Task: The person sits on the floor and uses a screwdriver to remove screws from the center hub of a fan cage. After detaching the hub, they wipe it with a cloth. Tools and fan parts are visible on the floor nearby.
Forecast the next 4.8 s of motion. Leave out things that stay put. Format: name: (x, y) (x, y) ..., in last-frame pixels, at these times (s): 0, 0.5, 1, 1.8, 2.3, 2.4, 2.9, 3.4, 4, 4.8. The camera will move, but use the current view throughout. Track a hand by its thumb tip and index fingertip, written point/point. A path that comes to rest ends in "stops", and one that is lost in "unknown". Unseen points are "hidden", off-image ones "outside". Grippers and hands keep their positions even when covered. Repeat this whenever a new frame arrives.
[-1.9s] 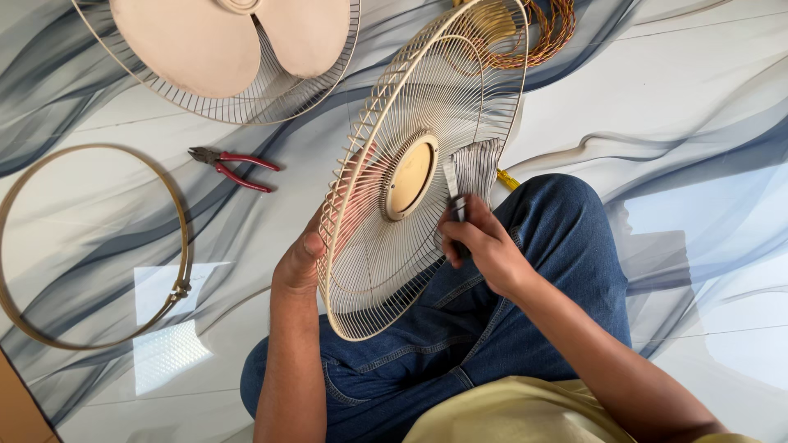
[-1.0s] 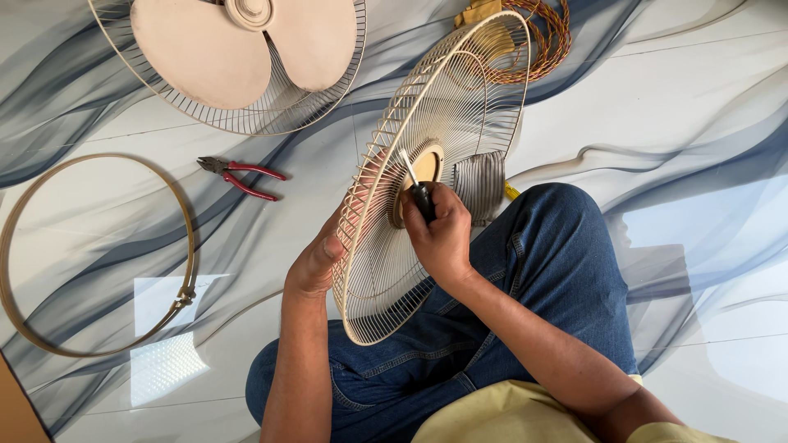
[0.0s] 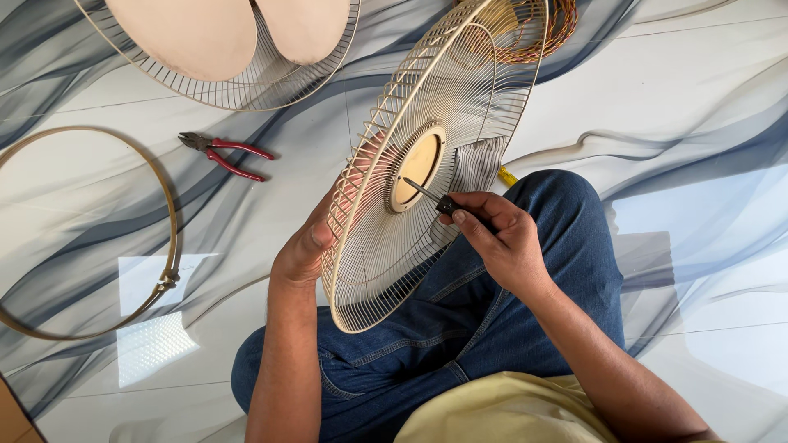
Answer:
black-handled screwdriver: (447, 204) (446, 202) (448, 204) (446, 204) (445, 196) (445, 198) (436, 195) (434, 193) (442, 197) (443, 198)
left hand: (316, 235)/(367, 168) (318, 232)/(364, 168) (332, 239)/(371, 173) (330, 240)/(367, 177) (335, 235)/(367, 172) (332, 236)/(366, 170) (324, 225)/(361, 169) (317, 222)/(360, 166) (349, 245)/(379, 158) (349, 244)/(376, 161)
right hand: (460, 215)/(452, 199) (457, 210)/(450, 196) (452, 205)/(453, 210) (449, 197)/(454, 214) (437, 210)/(453, 195) (433, 210)/(452, 190) (436, 189)/(444, 198) (417, 210)/(439, 186) (433, 213)/(442, 192) (437, 205)/(442, 193)

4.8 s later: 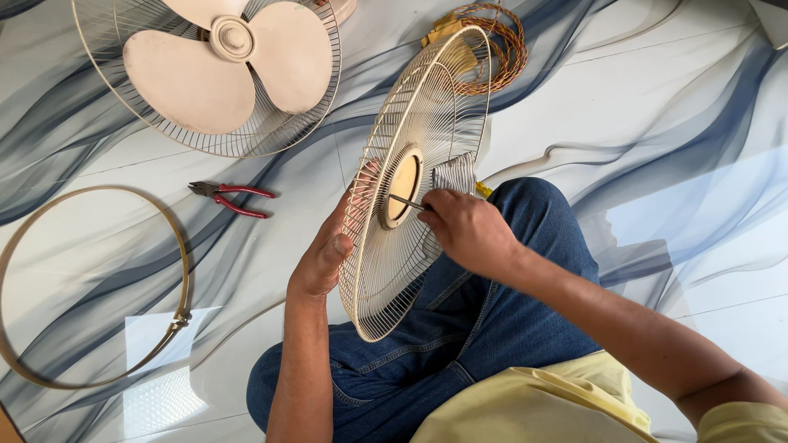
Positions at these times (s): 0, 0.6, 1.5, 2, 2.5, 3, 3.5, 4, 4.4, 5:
cream wire fan cage: (405, 185) (399, 189) (402, 180) (406, 180) (402, 178) (348, 187) (334, 195) (341, 205) (339, 208) (341, 191)
black-handled screwdriver: (426, 209) (423, 216) (415, 196) (413, 194) (420, 195) (409, 182) (437, 115) (459, 123) (460, 124) (572, 132)
left hand: (342, 247)/(364, 183) (332, 238)/(364, 180) (312, 224)/(354, 186) (321, 224)/(355, 186) (309, 220)/(350, 183) (217, 196)/(305, 166) (205, 205)/(269, 184) (232, 226)/(247, 210) (230, 221)/(240, 216) (242, 217)/(238, 219)
right hand: (421, 216)/(425, 205) (423, 198)/(413, 201) (393, 203)/(397, 194) (391, 195)/(397, 195) (395, 194)/(394, 192) (401, 178)/(395, 181) (418, 122)/(418, 122) (446, 134)/(453, 134) (446, 132)/(450, 133) (548, 135)/(548, 138)

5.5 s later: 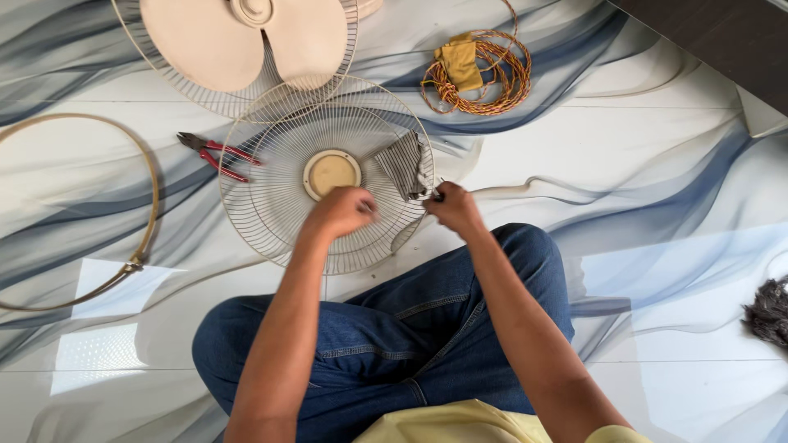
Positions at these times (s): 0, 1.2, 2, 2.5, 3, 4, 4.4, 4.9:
cream wire fan cage: (330, 176) (330, 176) (330, 176) (330, 176) (330, 176) (360, 199) (375, 206) (377, 203)
black-handled screwdriver: (436, 194) (458, 199) (399, 149) (435, 130) (482, 152) (471, 154) (487, 107) (437, 68)
grey striped cloth: (404, 165) (404, 165) (404, 165) (404, 165) (404, 165) (428, 164) (434, 156) (433, 151)
left hand: (373, 211)/(371, 205) (380, 179)/(379, 174) (372, 153)/(371, 139) (379, 137)/(382, 129) (326, 140)/(322, 139) (291, 152)/(241, 131) (223, 161)/(262, 164) (253, 175)/(338, 176)
right hand: (424, 202)/(432, 204) (433, 206)/(432, 210) (384, 151)/(378, 150) (413, 133)/(410, 133) (470, 155)/(475, 159) (452, 154)/(456, 154) (457, 115)/(459, 109) (411, 71)/(416, 61)

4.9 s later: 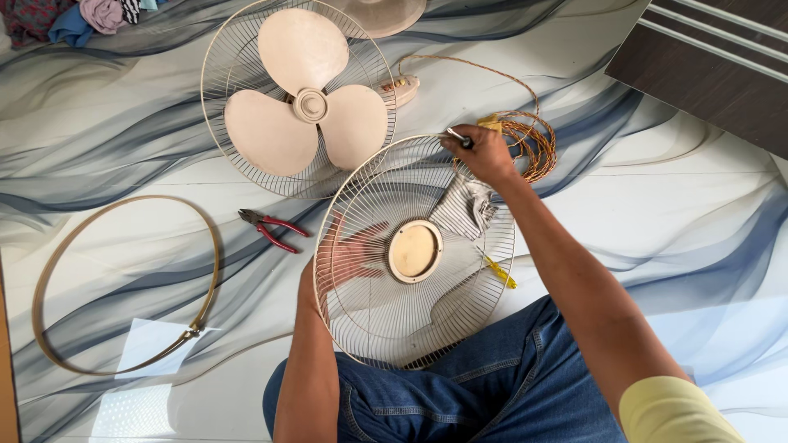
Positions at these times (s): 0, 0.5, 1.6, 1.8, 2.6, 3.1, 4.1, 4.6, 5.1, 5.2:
cream wire fan cage: (415, 250) (413, 243) (420, 244) (411, 246) (403, 240) (407, 233) (411, 231) (419, 232) (417, 235) (414, 236)
black-handled screwdriver: (465, 141) (474, 208) (512, 219) (498, 216) (457, 242) (436, 240) (439, 238) (446, 237) (441, 234) (440, 234)
grey striped cloth: (464, 206) (454, 217) (590, 201) (590, 201) (590, 201) (590, 201) (590, 201) hidden hidden hidden
left hand: (313, 224)/(381, 227) (322, 211)/(389, 214) (333, 213)/(399, 214) (325, 216)/(391, 217) (323, 195)/(391, 190) (325, 196)/(396, 190) (336, 198)/(402, 194) (355, 217)/(413, 214) stops
right hand: (444, 143)/(448, 136) (461, 208)/(471, 197) (500, 220)/(504, 217) (486, 219)/(490, 209) (450, 239)/(445, 226) (431, 243)/(436, 230) (433, 240)/(439, 230) (445, 235)/(457, 242) (435, 246)/(453, 241) (432, 246)/(450, 238)

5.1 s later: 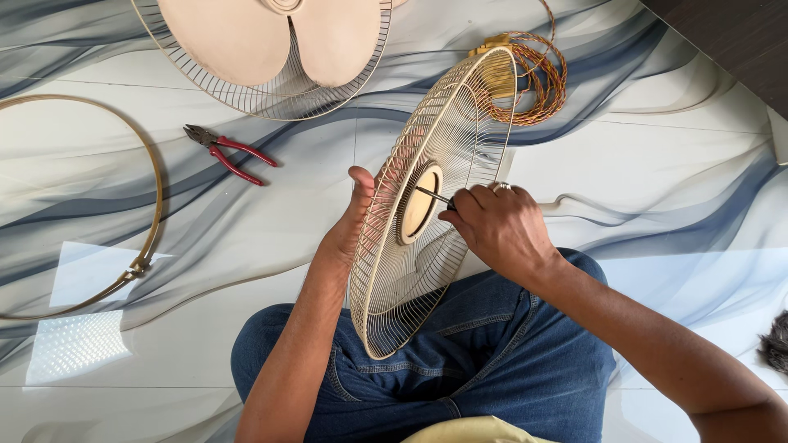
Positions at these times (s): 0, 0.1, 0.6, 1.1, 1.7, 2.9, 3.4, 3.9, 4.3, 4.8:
cream wire fan cage: (424, 202) (421, 203) (427, 203) (427, 203) (427, 206) (431, 213) (430, 215) (442, 210) (450, 211) (452, 208)
black-handled screwdriver: (452, 203) (451, 203) (453, 202) (461, 209) (455, 209) (463, 219) (464, 224) (469, 231) (473, 236) (489, 232)
left hand: (357, 177)/(413, 175) (352, 180)/(414, 172) (364, 188)/(413, 172) (359, 187)/(412, 175) (367, 189)/(415, 183) (376, 198)/(415, 190) (375, 195)/(401, 192) (379, 193)/(418, 190) (374, 203)/(414, 196) (370, 202)/(415, 192)
right hand: (443, 216)/(466, 212) (441, 217)/(462, 209) (450, 203)/(473, 217) (444, 219)/(469, 210) (449, 219)/(469, 218) (451, 227)/(465, 217) (473, 212)/(461, 213) (479, 232)/(462, 245) (483, 229)/(461, 250) (484, 241)/(495, 239)

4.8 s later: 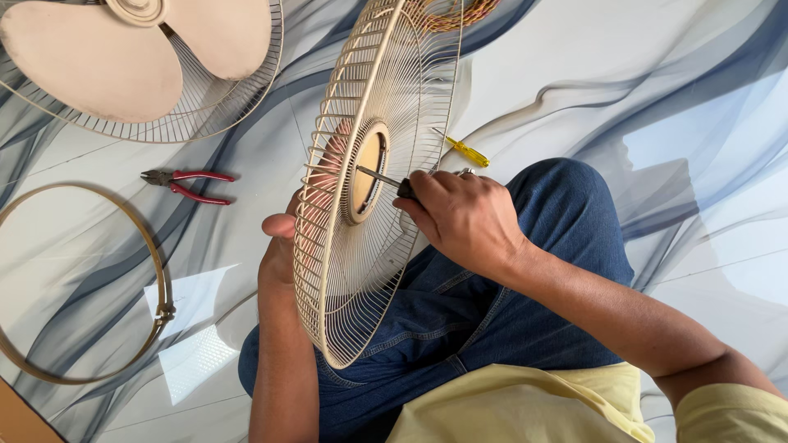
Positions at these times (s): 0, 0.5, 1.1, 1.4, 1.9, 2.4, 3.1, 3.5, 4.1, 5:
cream wire fan cage: (368, 171) (372, 176) (373, 181) (381, 182) (393, 185) (399, 186) (393, 184) (390, 181) (397, 184) (402, 179)
black-handled screwdriver: (405, 188) (408, 186) (413, 193) (418, 192) (427, 194) (426, 191) (429, 192) (427, 192) (431, 199) (441, 197)
left hand: (254, 220)/(332, 166) (256, 218)/(339, 163) (260, 222)/(342, 166) (280, 230)/(356, 170) (312, 259)/(372, 167) (318, 254)/(377, 170) (308, 246)/(373, 180) (304, 244)/(367, 176) (308, 254)/(375, 183) (319, 250)/(368, 171)
right hand: (400, 203)/(419, 191) (409, 180)/(413, 189) (402, 210)/(423, 186) (419, 178)/(419, 193) (424, 205)/(438, 190) (427, 188)/(430, 195) (419, 209)/(428, 177) (436, 197)/(431, 190) (430, 201)/(440, 208) (457, 189)/(443, 190)

